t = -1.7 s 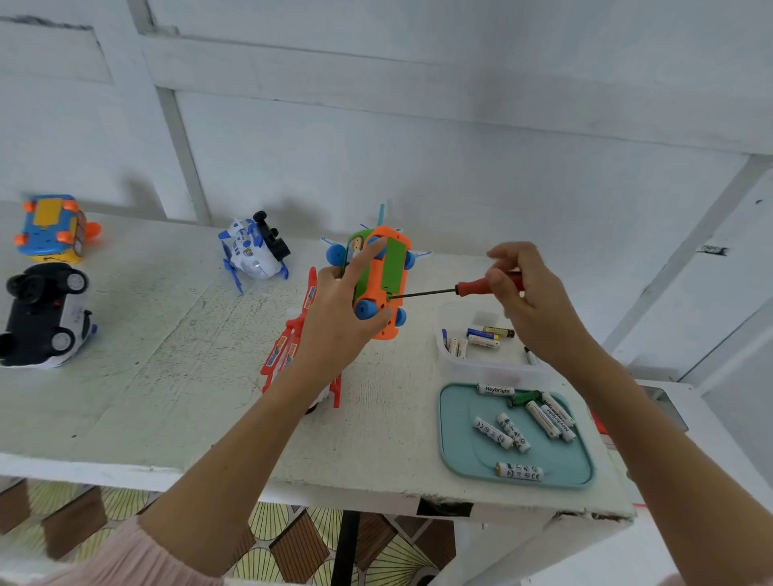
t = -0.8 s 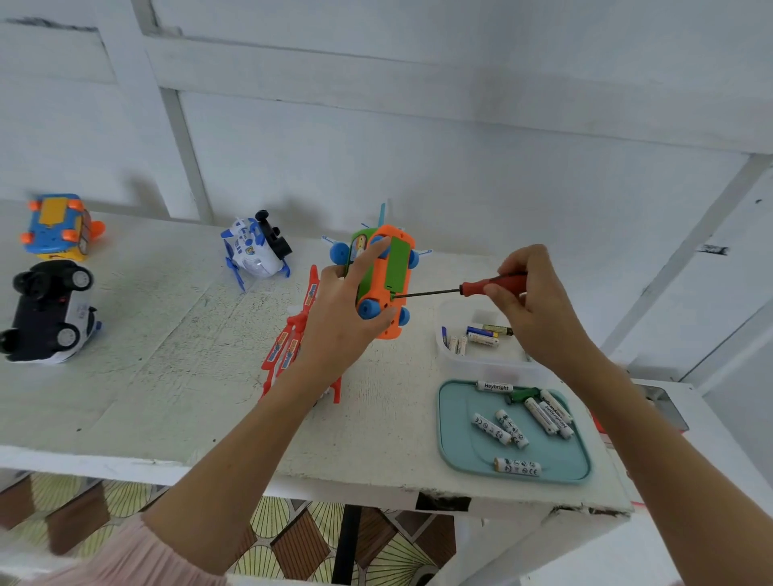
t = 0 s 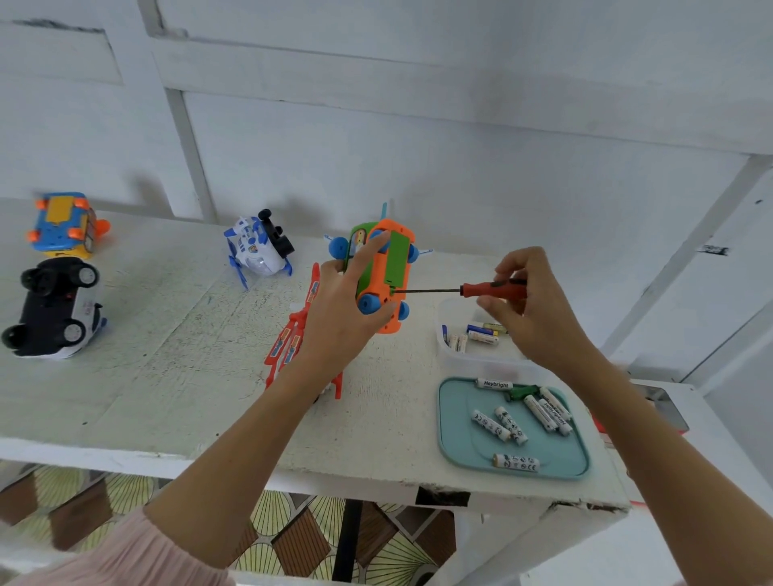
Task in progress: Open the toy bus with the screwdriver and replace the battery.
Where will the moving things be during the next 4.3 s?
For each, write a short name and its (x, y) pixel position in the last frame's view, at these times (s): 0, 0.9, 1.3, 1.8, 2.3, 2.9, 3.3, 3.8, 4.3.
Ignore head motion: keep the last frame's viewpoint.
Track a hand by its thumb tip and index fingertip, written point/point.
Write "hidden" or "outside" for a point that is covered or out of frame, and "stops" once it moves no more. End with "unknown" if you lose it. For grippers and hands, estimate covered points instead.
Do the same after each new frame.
green and orange toy bus: (379, 269) (379, 264) (382, 266) (374, 252) (379, 261) (363, 222) (342, 229) (333, 240) (240, 239)
red-handled screwdriver: (463, 290) (464, 293) (463, 297) (456, 299) (458, 303) (448, 322) (390, 401) stops
left hand: (395, 293)/(379, 232) (393, 293)/(386, 228) (391, 300)/(393, 236) (390, 286)/(382, 220) (389, 298)/(394, 240) (373, 257)/(364, 188) (351, 265)/(337, 193) (343, 281)/(294, 208) (253, 295)/(217, 227)
right hand: (480, 295)/(495, 273) (477, 304)/(490, 286) (481, 292)/(482, 298) (463, 306)/(476, 307) (468, 292)/(473, 318) (456, 325)/(455, 324) (394, 391)/(393, 384) (388, 366)/(387, 359) (238, 212)/(258, 182)

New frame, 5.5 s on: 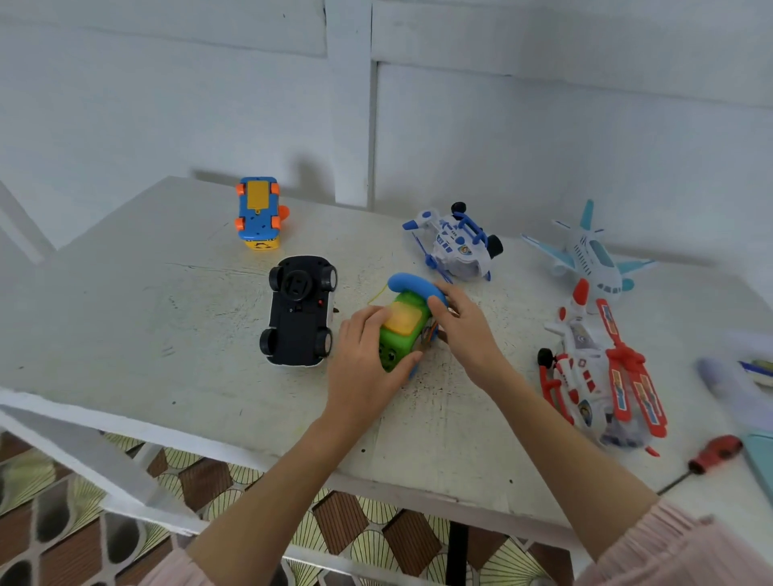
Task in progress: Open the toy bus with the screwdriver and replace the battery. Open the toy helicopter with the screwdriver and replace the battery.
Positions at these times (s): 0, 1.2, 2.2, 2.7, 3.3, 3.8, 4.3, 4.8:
green and orange toy bus: (407, 324) (424, 346) stops
white and blue toy helicopter: (454, 244) (453, 243) (455, 234) (469, 161) (507, 104) (738, 104) outside outside
left hand: (415, 347)/(388, 313) (410, 284)/(407, 266) (423, 220)/(418, 210) (470, 134)/(448, 132) (538, 91)/(466, 77) (750, 142)/(720, 99) outside outside
right hand: (429, 293)/(421, 283) (483, 259)/(487, 247) (447, 248)/(488, 219) (470, 201)/(493, 145) (610, 123)/(708, 55) outside outside outside

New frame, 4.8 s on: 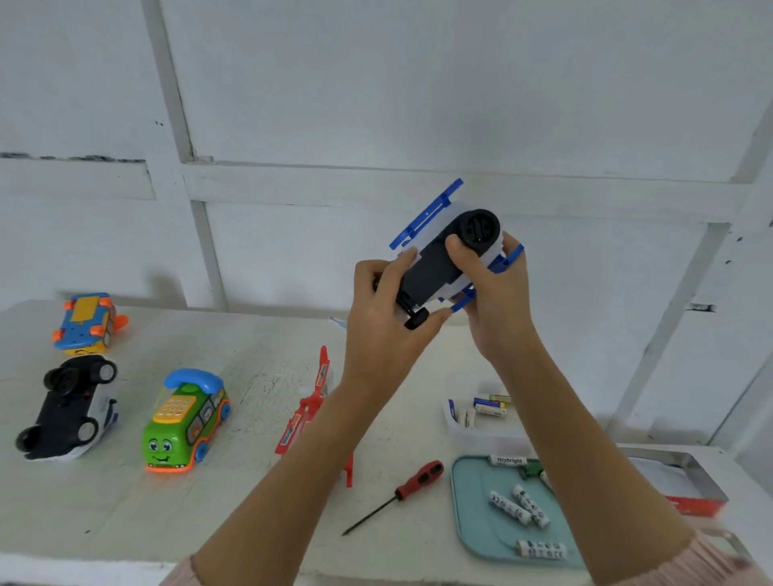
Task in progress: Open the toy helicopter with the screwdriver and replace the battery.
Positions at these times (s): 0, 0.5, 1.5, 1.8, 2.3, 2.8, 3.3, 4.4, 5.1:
red-handled screwdriver: (399, 494) (399, 494) (399, 494) (399, 494) (399, 494) (412, 443) (461, 341) (439, 338) (438, 322)
white and blue toy helicopter: (444, 256) (450, 273) (423, 297) (416, 293) (389, 304) (375, 292) (372, 279) stops
left hand: (443, 306)/(412, 249) (476, 338)/(426, 240) (437, 347)/(395, 270) (428, 349)/(391, 274) (407, 358)/(367, 289) (398, 344)/(351, 272) (393, 327)/(350, 257) stops
right hand: (443, 239)/(468, 229) (451, 255)/(452, 235) (420, 269)/(427, 247) (429, 280)/(427, 254) (413, 465)/(400, 446) (418, 454)/(416, 446) (459, 342)/(467, 348) (437, 313)/(465, 344) (433, 326)/(427, 314)

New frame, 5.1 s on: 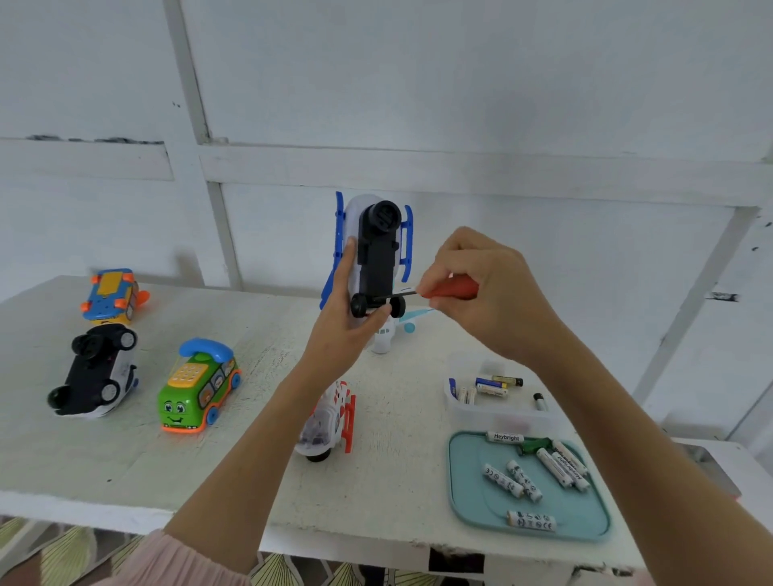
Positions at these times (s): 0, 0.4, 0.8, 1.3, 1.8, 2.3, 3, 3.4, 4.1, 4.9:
red-handled screwdriver: (426, 290) (424, 287) (433, 286) (435, 294) (438, 298) (440, 303) (443, 306) (462, 308) (452, 319) (466, 336)
left hand: (391, 302)/(351, 235) (386, 294)/(354, 231) (388, 298)/(361, 234) (389, 302)/(361, 238) (384, 299)/(353, 236) (385, 302)/(355, 236) (382, 300)/(355, 235) (380, 299)/(356, 233) (387, 295)/(360, 231) (403, 288)/(362, 229)
right hand: (424, 295)/(418, 283) (424, 285)/(431, 286) (426, 257)/(452, 284) (432, 272)/(453, 291) (434, 285)/(451, 298) (430, 282)/(453, 305) (435, 310)/(441, 300) (456, 307)/(455, 301) (452, 320)/(456, 322) (464, 338)/(464, 329)

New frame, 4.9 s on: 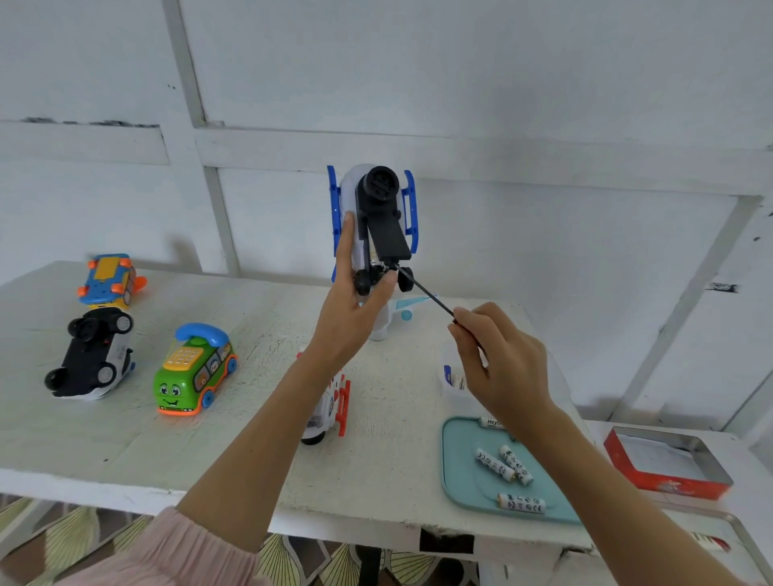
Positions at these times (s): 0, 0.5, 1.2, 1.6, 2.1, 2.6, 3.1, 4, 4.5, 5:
red-handled screwdriver: (454, 315) (460, 303) (479, 291) (500, 310) (505, 343) (511, 349) (542, 309) (553, 321) (547, 326) (544, 309)
white and blue toy helicopter: (374, 230) (376, 243) (413, 260) (436, 263) (458, 268) (470, 266) (476, 278) (487, 292) (492, 297) (492, 286)
white AA battery: hidden (382, 258) (417, 281) (441, 283) (465, 288) (477, 282) (477, 297) (488, 311) (493, 344) (498, 379)
left hand: (396, 271)/(355, 210) (387, 278)/(371, 228) (420, 301)/(413, 253) (442, 302)/(436, 254) (457, 303)/(466, 260) (473, 296)/(480, 253) (465, 304)/(483, 269) (475, 315)/(500, 286) (476, 320)/(503, 291) (475, 308)/(502, 273)
right hand: (457, 321)/(456, 312) (463, 308)/(461, 304) (482, 291)/(479, 296) (506, 311)/(501, 317) (508, 345)/(509, 348) (515, 349)/(513, 362) (541, 313)/(547, 306) (553, 319)/(563, 325) (546, 321)/(557, 328) (544, 308)/(551, 314)

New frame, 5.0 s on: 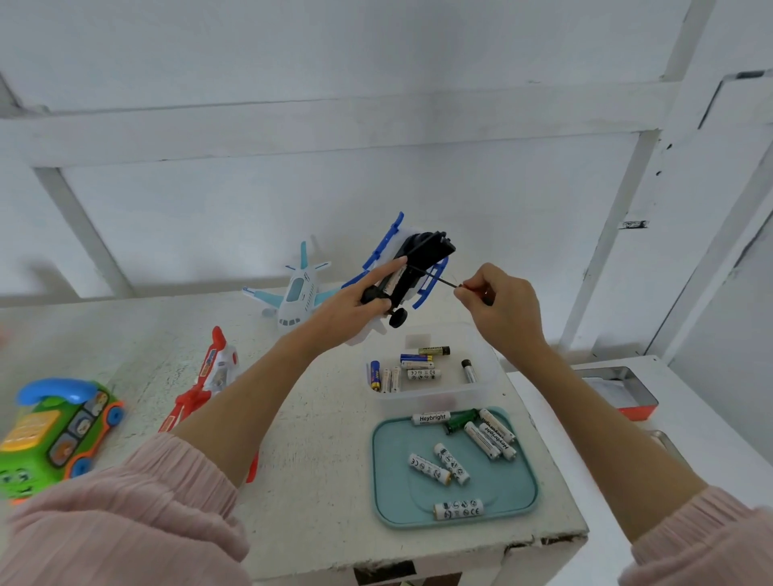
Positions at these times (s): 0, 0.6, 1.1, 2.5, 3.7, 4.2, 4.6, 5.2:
red-handled screwdriver: (459, 288) (463, 290) (481, 316) (449, 321) (466, 298) (475, 314) (422, 379) (324, 476)
white and blue toy helicopter: (401, 271) (411, 273) (403, 280) (398, 262) (413, 285) (409, 280) (361, 286) (289, 339)
white AA battery: hidden (410, 287) (406, 304) (416, 371) stops
green AA battery: hidden hidden hidden (392, 277) (409, 306) (441, 377) stops
left hand: (387, 297)/(408, 255) (401, 298)/(423, 256) (391, 304)/(414, 269) (388, 288)/(404, 247) (400, 310)/(425, 277) (394, 307)/(418, 271) (350, 323)/(361, 276) (287, 380)/(282, 326)
right hand: (459, 287)/(467, 292) (464, 288)/(471, 296) (480, 312)/(490, 318) (448, 318)/(455, 332) (458, 295)/(467, 304) (473, 312)/(481, 320) (431, 375)/(426, 376) (335, 471)/(321, 471)

